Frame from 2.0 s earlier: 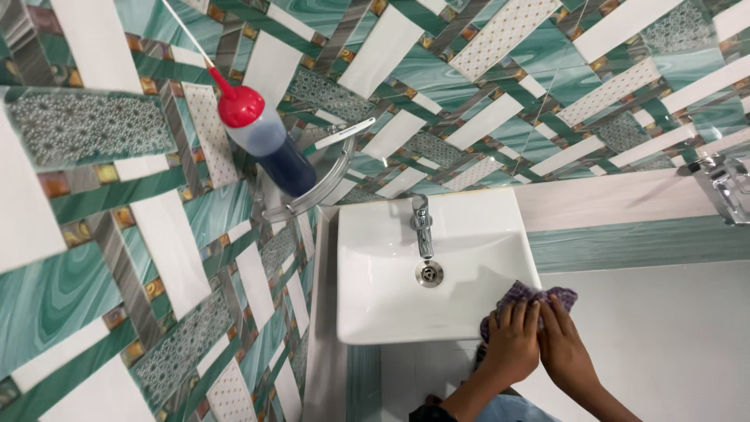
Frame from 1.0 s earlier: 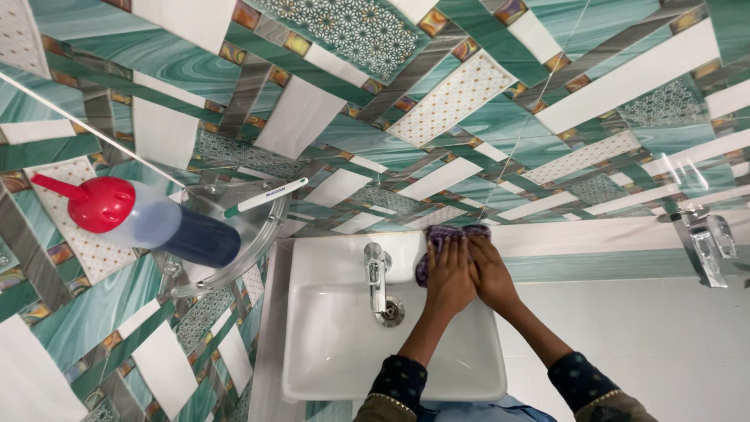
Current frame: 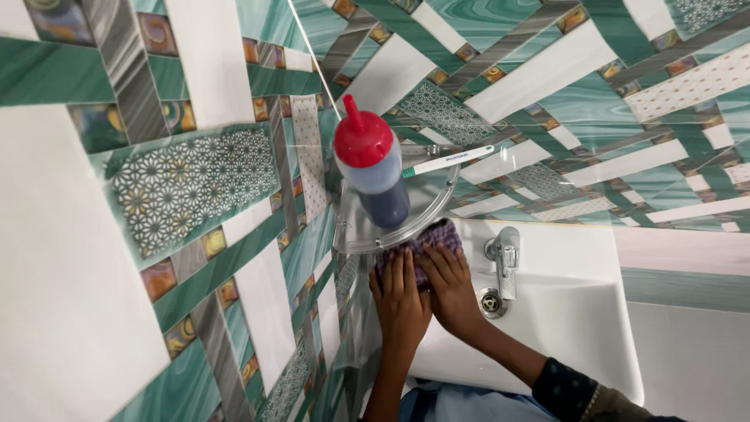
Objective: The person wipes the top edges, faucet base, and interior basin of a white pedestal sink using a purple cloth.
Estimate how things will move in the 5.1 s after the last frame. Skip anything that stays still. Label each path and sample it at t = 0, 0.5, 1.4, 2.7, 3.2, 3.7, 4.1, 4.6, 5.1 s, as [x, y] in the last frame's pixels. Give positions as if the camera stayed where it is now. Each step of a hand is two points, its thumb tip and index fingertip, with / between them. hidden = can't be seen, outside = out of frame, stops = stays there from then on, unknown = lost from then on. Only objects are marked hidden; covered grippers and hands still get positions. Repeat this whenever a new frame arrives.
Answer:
purple checked cloth: [420, 249] [441, 236] [462, 268] [602, 302] [444, 288] [511, 302] [448, 337] [390, 259] [451, 251]
left hand: [422, 292]/[407, 257] [432, 261]/[428, 239] [484, 306]/[479, 273] [599, 326]/[598, 301] [447, 301]/[441, 279] [525, 330]/[511, 303] [470, 357]/[453, 347] [395, 287]/[387, 275] [465, 281]/[461, 256]
right hand: [428, 287]/[422, 260] [438, 259]/[441, 237] [490, 302]/[491, 279] [598, 340]/[609, 306] [438, 324]/[449, 283] [527, 336]/[523, 308] [473, 362]/[457, 341] [396, 290]/[384, 279] [478, 288]/[470, 262]

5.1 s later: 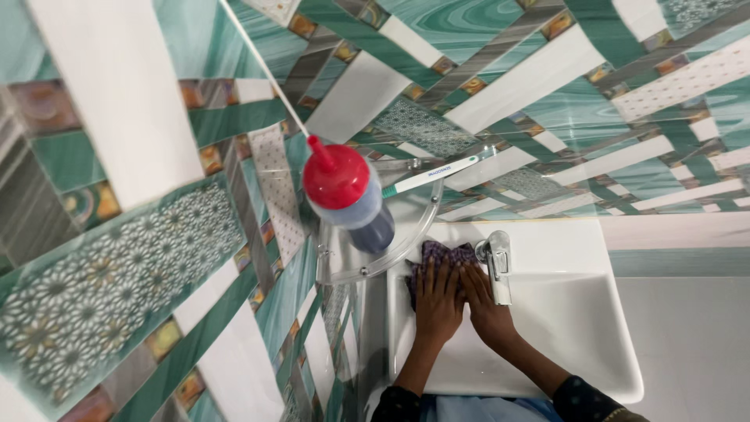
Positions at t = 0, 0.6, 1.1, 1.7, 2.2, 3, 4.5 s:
purple checked cloth: [444, 259] [552, 233] [599, 285] [564, 315] [472, 337] [402, 316] [437, 291]
left hand: [461, 290]/[455, 264] [559, 247]/[542, 224] [629, 319]/[627, 295] [547, 340]/[537, 304] [494, 358]/[474, 339] [413, 351]/[388, 328] [454, 309]/[431, 291]
right hand: [474, 296]/[464, 270] [558, 248]/[554, 227] [611, 330]/[626, 303] [546, 345]/[543, 313] [494, 375]/[484, 348] [407, 352]/[396, 336] [456, 318]/[445, 297]

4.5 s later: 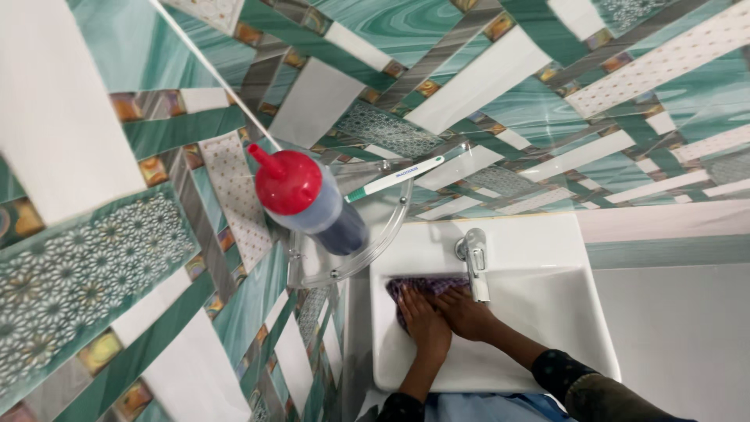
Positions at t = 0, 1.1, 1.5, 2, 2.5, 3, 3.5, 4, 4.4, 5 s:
purple checked cloth: [424, 291] [516, 289] [516, 343] [442, 338] [602, 295] [541, 228] [582, 300] [556, 339] [377, 365] [397, 296]
left hand: [442, 308]/[419, 290] [538, 334]/[505, 293] [523, 379]/[504, 352] [464, 370]/[442, 351] [594, 331]/[594, 300] [565, 261]/[554, 228] [610, 346]/[604, 304] [543, 370]/[536, 355] [398, 365]/[378, 354] [406, 265]/[400, 247]
right hand: [444, 316]/[432, 296] [533, 323]/[519, 302] [524, 374]/[520, 363] [468, 367]/[458, 356] [594, 328]/[590, 308] [564, 254]/[559, 232] [600, 334]/[598, 303] [541, 364]/[537, 345] [399, 384]/[389, 366] [406, 262]/[404, 251]

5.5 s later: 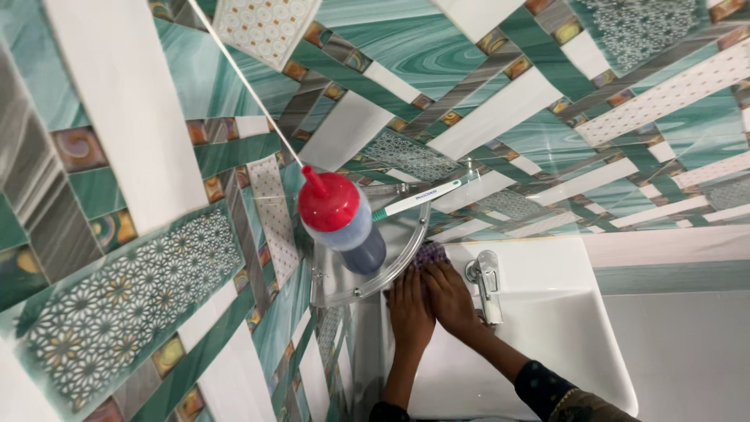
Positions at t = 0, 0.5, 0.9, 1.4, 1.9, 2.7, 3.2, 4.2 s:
purple checked cloth: [422, 259] [507, 270] [531, 250] [570, 253] [607, 326] [467, 342] [456, 331] [439, 375]
left hand: [434, 295]/[420, 273] [517, 306]/[504, 279] [556, 270]/[538, 247] [596, 278]/[588, 255] [643, 363]/[637, 335] [490, 373]/[479, 366] [469, 360]/[453, 332] [463, 406]/[443, 393]
right hand: [432, 292]/[427, 272] [518, 303]/[512, 280] [558, 272]/[553, 249] [595, 281]/[593, 261] [627, 366]/[622, 341] [488, 382]/[474, 351] [469, 363]/[464, 327] [464, 414]/[443, 379]

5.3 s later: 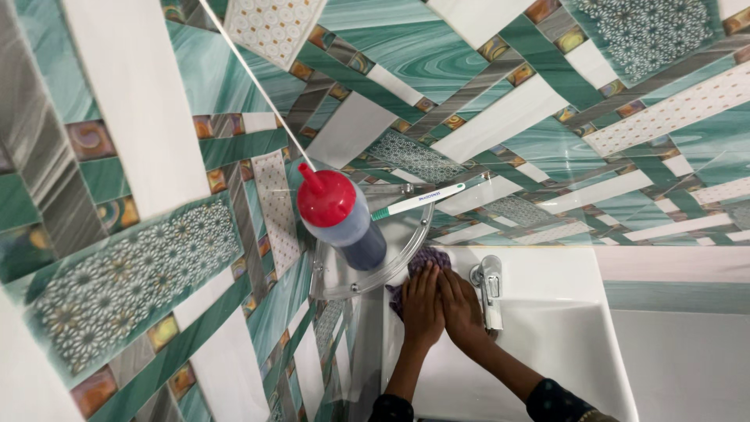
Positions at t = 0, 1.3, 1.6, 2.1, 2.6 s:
purple checked cloth: [422, 270] [557, 265] [563, 259] [605, 347] [577, 393]
left hand: [439, 293]/[434, 267] [577, 314]/[567, 279] [587, 300]/[581, 265] [593, 387]/[588, 358] [561, 410]/[554, 390]
right hand: [442, 299]/[441, 275] [572, 301]/[571, 274] [588, 295]/[583, 267] [595, 374]/[600, 355] [569, 399]/[568, 401]

